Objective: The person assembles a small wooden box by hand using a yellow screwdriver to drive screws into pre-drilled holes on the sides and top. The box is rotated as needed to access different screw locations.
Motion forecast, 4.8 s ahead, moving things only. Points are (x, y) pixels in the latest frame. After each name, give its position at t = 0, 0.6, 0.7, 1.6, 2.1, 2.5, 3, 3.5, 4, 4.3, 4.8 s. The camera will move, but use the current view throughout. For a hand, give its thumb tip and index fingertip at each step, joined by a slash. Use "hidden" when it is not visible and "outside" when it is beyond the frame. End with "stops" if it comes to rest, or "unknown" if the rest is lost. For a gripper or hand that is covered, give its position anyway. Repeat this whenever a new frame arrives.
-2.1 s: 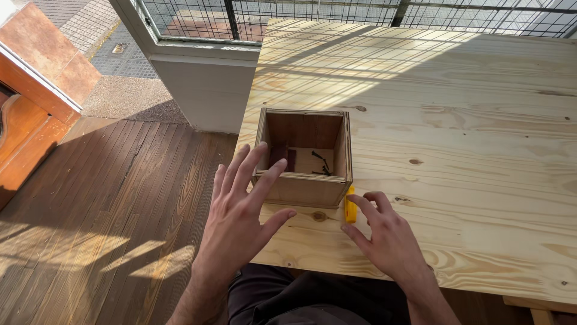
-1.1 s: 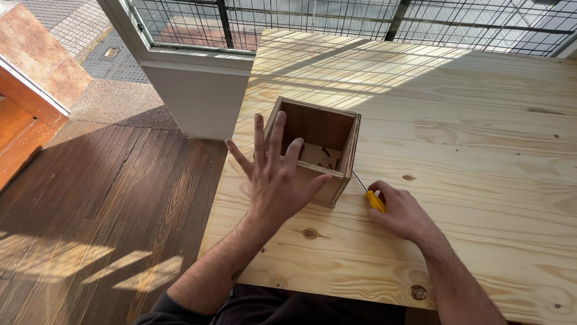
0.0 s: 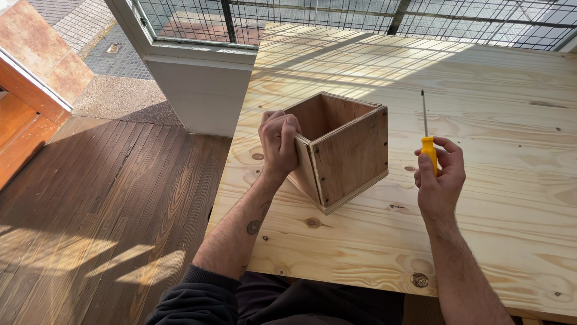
small wooden box: (335, 150) (334, 148) (334, 149) (333, 148) (329, 144) (330, 146) (327, 140) stops
yellow screwdriver: (427, 141) (373, 189) (371, 192) (367, 176) (348, 163) (359, 155) (348, 154) (346, 150) (358, 150) (359, 146) (354, 147)
black screw: (316, 151) (316, 151) (316, 151) (314, 148) (307, 139) (307, 142) (302, 132) stops
left hand: (290, 117)/(295, 142) (287, 118)/(293, 141) (288, 118)/(292, 142) (286, 117)/(292, 141) (283, 112)/(287, 135) (283, 113)/(287, 135) (278, 108)/(287, 130) stops
right hand: (426, 154)/(433, 141) (379, 201)/(386, 192) (379, 206)/(386, 197) (377, 176)/(385, 181) (351, 182)/(360, 170) (361, 170)/(438, 151) (369, 177)/(376, 166) (370, 175)/(383, 158) (394, 174)/(410, 159) (402, 168)/(409, 151) (393, 172)/(403, 156)

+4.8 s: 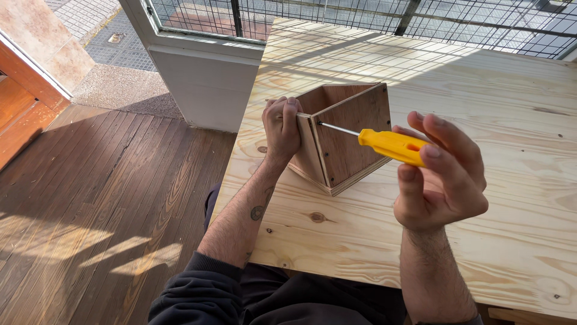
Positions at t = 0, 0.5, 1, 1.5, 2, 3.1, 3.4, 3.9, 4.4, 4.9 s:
yellow screwdriver: (372, 139) (368, 128) (377, 138) (368, 135) (366, 137) (371, 126) (373, 125) (372, 129) stops
black screw: (319, 124) (315, 113) (323, 127) (317, 120) stops
right hand: (412, 165)/(424, 149) (396, 151)/(411, 132) (405, 154)/(425, 142) (403, 158)/(411, 142) (388, 173)/(405, 149) (418, 144)/(426, 131) (418, 140)/(440, 131) (412, 156)/(428, 134) (403, 164)/(421, 138) (404, 147)/(433, 141)

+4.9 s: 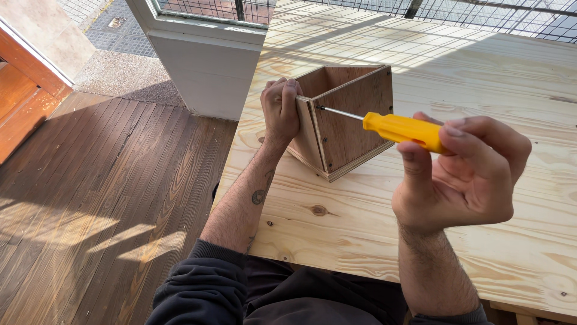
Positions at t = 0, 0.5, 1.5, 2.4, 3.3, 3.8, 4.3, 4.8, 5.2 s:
yellow screwdriver: (378, 123) (384, 119) (383, 121) (385, 126) (388, 123) (409, 136) (371, 134) stops
black screw: (320, 107) (323, 109) (325, 111) (322, 106) (323, 108) (323, 109) (323, 110) (336, 108) (346, 107)
right hand: (412, 141)/(445, 134) (425, 140)/(492, 115) (412, 157)/(459, 127) (412, 148)/(444, 135) (403, 134)/(463, 109) (388, 123)/(387, 111) (323, 107)/(329, 113) (320, 107)/(333, 119) (314, 107)/(336, 119)

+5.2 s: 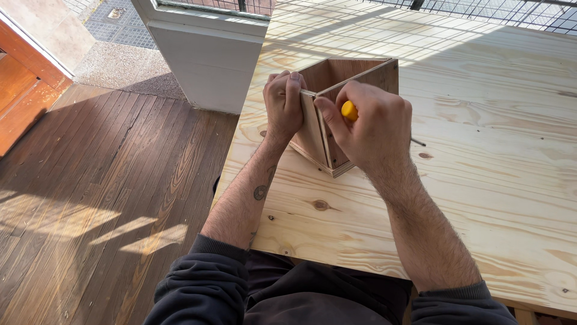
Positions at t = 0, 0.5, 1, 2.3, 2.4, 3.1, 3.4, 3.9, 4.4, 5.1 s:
yellow screwdriver: (380, 125) (404, 128) (444, 140) (389, 157) (384, 154) (375, 158) (383, 146) (388, 160) (377, 163) (377, 159)
black screw: (351, 100) (366, 98) (413, 116) stops
right hand: (319, 99)/(342, 112) (369, 100)/(368, 100) (416, 122)/(416, 116) (406, 177)/(441, 167) (399, 174)/(432, 160) (386, 178)/(420, 167) (405, 167)/(429, 141) (420, 179)/(422, 172) (469, 198)/(418, 208) (427, 183)/(424, 180)

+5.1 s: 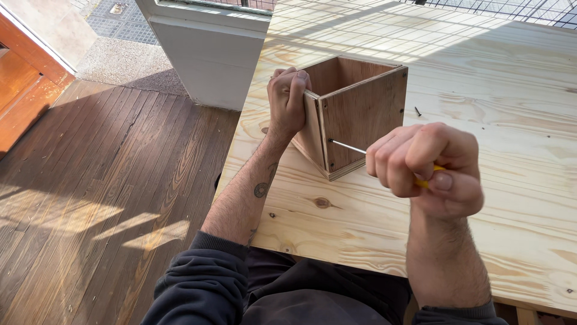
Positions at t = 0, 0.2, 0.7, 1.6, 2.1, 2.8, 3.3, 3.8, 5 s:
yellow screwdriver: (379, 157) (372, 159) (382, 153) (381, 148) (383, 135) (381, 152) (375, 146) (381, 152) (366, 158)
black screw: (330, 141) (331, 142) (331, 133) stops
left hand: (300, 74)/(300, 100) (301, 76)/(303, 102) (297, 69)/(300, 95) (292, 68)/(292, 92) (295, 67)/(297, 95) (296, 68)/(297, 95) (295, 67)/(298, 93) (293, 67)/(290, 92) (296, 67)/(300, 94)
right hand: (430, 182)/(427, 178) (424, 190)/(391, 176) (448, 169)/(439, 189) (450, 150)/(440, 178) (455, 135)/(417, 141) (430, 196)/(442, 183) (452, 160)/(420, 163) (433, 185)/(437, 187) (395, 204)/(393, 194)

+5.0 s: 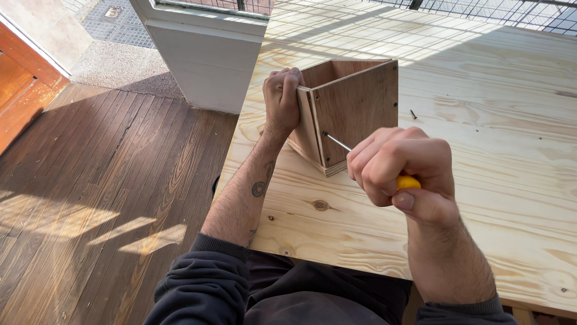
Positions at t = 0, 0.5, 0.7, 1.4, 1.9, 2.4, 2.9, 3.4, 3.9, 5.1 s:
yellow screwdriver: (364, 159) (379, 158) (374, 157) (369, 156) (371, 156) (356, 161) (363, 160) (382, 146) (377, 148) (373, 156)
right hand: (393, 204)/(390, 195) (450, 175)/(425, 191) (423, 187)/(420, 198) (448, 182)/(404, 177) (485, 182)/(423, 196) (387, 208)/(376, 192) (421, 176)/(396, 204) (448, 156)/(431, 149) (400, 164)/(426, 143) (387, 175)/(392, 149)

